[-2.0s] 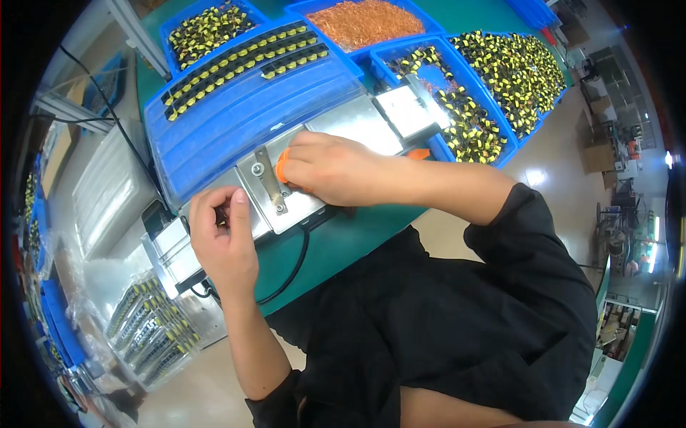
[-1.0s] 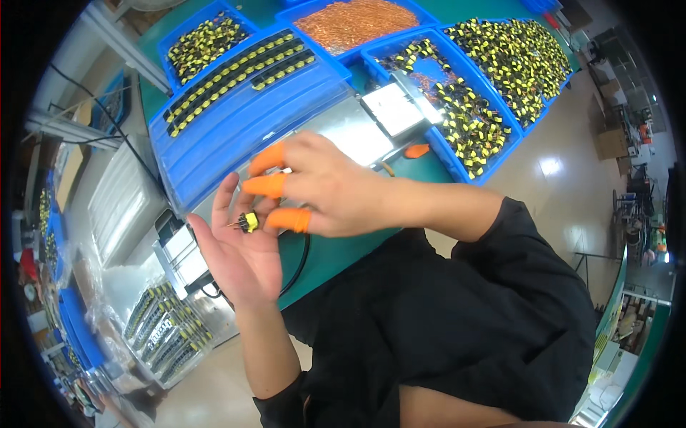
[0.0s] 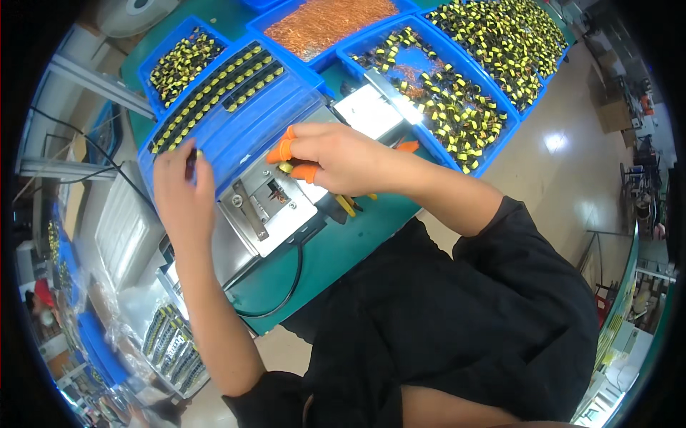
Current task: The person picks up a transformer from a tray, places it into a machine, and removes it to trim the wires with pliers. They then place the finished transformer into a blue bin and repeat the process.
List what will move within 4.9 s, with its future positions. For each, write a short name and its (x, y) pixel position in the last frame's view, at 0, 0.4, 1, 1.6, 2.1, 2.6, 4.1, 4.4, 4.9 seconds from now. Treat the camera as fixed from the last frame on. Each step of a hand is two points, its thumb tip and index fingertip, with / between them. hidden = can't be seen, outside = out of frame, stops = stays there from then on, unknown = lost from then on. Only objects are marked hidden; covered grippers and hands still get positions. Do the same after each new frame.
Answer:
black and yellow transformer: (194, 158) (189, 152) (214, 208) (217, 210) (203, 181) (211, 116) (222, 113) stops
black and yellow transformer: (285, 167) (277, 191) (267, 203) hidden hidden (261, 165) (196, 126) (205, 122) (210, 119)
left hand: (200, 160)/(190, 144) (195, 157)/(185, 138) (218, 216)/(211, 198) (220, 218)/(214, 200) (205, 189)/(191, 169) (217, 119)/(213, 103) (201, 127)/(192, 123) (209, 125)/(202, 114) (211, 127)/(206, 114)
right hand: (294, 175)/(278, 163) (287, 192)/(277, 185) (279, 202)/(267, 200) (283, 206)/(280, 205) (272, 204)/(253, 198) (273, 177)/(252, 155) (389, 70)/(389, 62) (394, 77)/(390, 69) (402, 54)/(399, 42)

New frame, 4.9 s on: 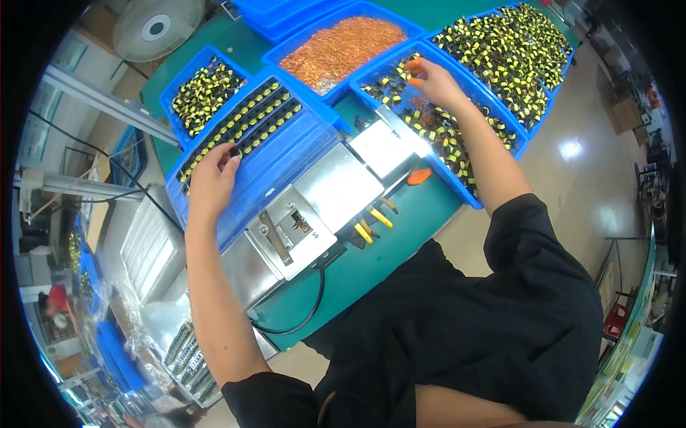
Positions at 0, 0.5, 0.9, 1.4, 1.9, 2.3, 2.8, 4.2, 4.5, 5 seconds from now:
black and yellow transformer: (414, 73) (361, 107) (303, 218) (292, 228) (289, 231) (286, 233) (287, 232) (250, 232) (252, 228) (226, 162)
black and yellow transformer: hidden hidden hidden hidden hidden hidden (398, 72) (329, 197) (331, 197) (327, 190)
left hand: (235, 160)/(230, 147) (243, 157)/(232, 147) (239, 219)/(223, 204) (255, 248)/(248, 241) (303, 255)/(278, 226) (296, 256)/(280, 231) (284, 247)/(276, 232) (244, 243)/(234, 220) (240, 237)/(230, 214) (227, 171)/(219, 157)
right hand: (410, 81)/(407, 69) (367, 118)/(350, 96) (313, 219)/(298, 210) (300, 230)/(287, 228) (303, 222)/(288, 220) (396, 67)/(392, 60) (397, 91)/(399, 77) (341, 208)/(316, 191) (342, 209)/(319, 191) (336, 201)/(315, 178)

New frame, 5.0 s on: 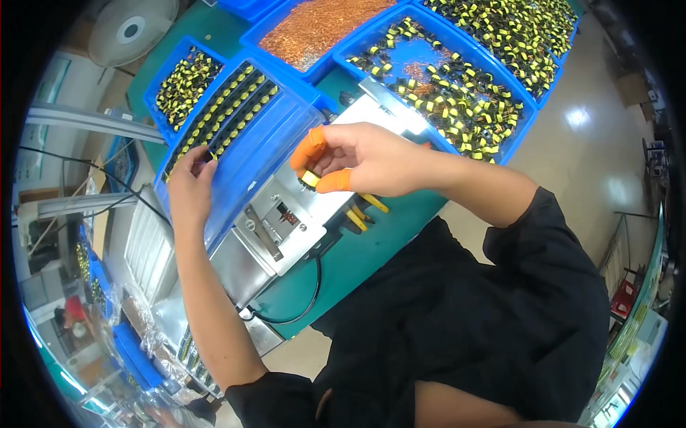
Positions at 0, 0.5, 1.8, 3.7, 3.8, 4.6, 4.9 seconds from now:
black and yellow transformer: (310, 180) (285, 215) (262, 246) (281, 253) (282, 255) (280, 232) (284, 275)
left hand: (211, 164)/(202, 151) (223, 166)/(207, 146) (249, 246)/(243, 241) stops
right hand: (320, 190)/(296, 167) (300, 215)/(282, 209) (262, 231)/(247, 236) (278, 240)/(272, 249) (276, 242)/(272, 252) (282, 211)/(274, 235) (276, 257)/(275, 261)

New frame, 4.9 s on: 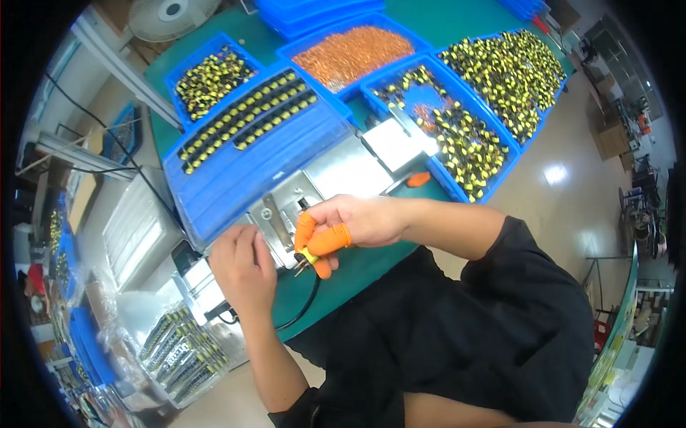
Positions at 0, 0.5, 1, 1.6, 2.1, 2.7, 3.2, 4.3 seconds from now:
black and yellow transformer: hidden hidden (405, 94) (413, 89) (334, 178) (298, 206) (300, 212) (292, 219)
left hand: (259, 234)/(254, 229) (261, 233)/(257, 226) (253, 237)/(250, 230) (252, 236)/(249, 229) (261, 234)/(257, 227) (264, 232)/(258, 224) (263, 232)/(259, 226) (290, 236)/(283, 214)
right hand: (305, 236)/(298, 244) (294, 72)/(280, 67) (399, 103)/(404, 99) (407, 96)/(407, 84) (334, 173)/(329, 171) (299, 210)/(310, 197) (314, 217)/(299, 207) (433, 84)/(428, 73)

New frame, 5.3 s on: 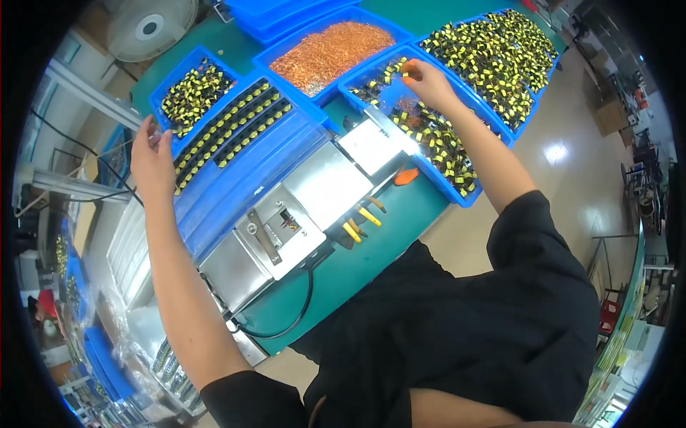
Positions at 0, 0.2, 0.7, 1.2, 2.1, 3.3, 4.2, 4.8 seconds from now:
black and yellow transformer: (155, 135) hidden hidden hidden hidden (237, 332) (197, 335) (203, 284)
black and yellow transformer: (406, 75) (411, 82) (422, 117) (425, 110) hidden hidden (416, 97) (410, 102)
left hand: (167, 133)/(153, 119) (166, 150)/(153, 132) (163, 140)/(162, 137) (178, 139)/(178, 138) (185, 141)/(181, 140) (248, 330)/(227, 316) (191, 349)/(186, 329) (196, 300)/(192, 276)
right hand: (404, 80)/(404, 71) (409, 87)/(406, 78) (422, 127)/(417, 111) (429, 120)/(424, 105) (440, 121)/(435, 106) (419, 88)/(413, 76) (419, 107)/(412, 91) (409, 118)/(401, 102)

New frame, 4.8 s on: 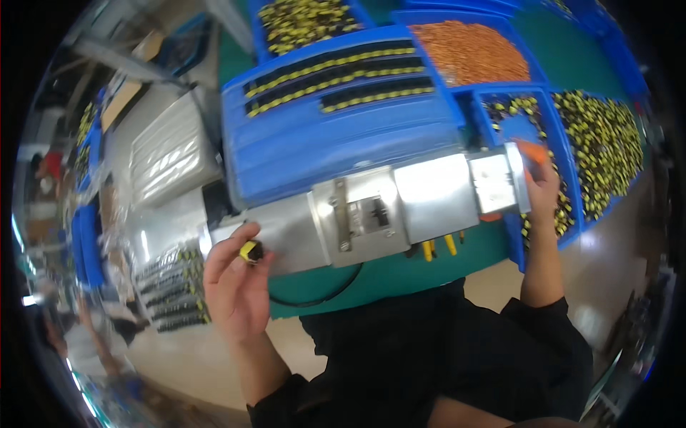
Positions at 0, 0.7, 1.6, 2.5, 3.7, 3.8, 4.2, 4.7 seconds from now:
black and yellow transformer: (251, 251) (307, 105) (303, 110) (316, 116) stops
black and yellow transformer: (521, 149) (514, 152) (510, 171) (363, 217) (349, 212) (349, 212) (348, 215) (312, 171)
left hand: (232, 262)/(236, 230) (302, 117)/(302, 88) (303, 119)/(305, 92) (322, 222)/(320, 210) (337, 242)/(340, 213) (337, 241)/(342, 212) (343, 239)/(344, 212) (315, 178)/(308, 155)
right hand: (514, 164)/(516, 145) (512, 161)/(516, 139) (512, 190)/(513, 160) (381, 224)/(361, 220) (441, 162)/(444, 131) (499, 115)/(498, 101) (500, 117)/(499, 105) (515, 132)/(514, 115)

